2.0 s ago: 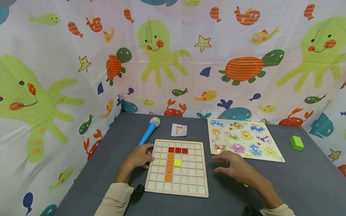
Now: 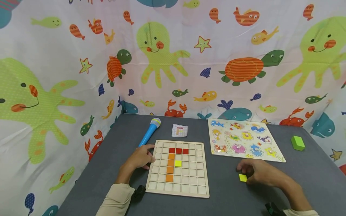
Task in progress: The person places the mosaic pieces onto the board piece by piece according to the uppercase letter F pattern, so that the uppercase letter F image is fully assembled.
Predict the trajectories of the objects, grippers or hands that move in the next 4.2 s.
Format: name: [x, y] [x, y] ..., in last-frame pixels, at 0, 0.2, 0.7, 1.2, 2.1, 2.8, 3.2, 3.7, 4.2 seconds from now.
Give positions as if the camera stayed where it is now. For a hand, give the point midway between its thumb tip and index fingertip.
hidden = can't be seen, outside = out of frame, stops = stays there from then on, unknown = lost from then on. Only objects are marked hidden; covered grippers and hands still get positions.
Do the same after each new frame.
small yellow square mosaic tile: [243, 178] [242, 176] [234, 172] [223, 171] [199, 167] [188, 164] stops
right hand: [242, 176] [242, 176] [234, 172] [222, 170] [199, 167] [190, 164] [187, 163] [189, 163] [218, 167]

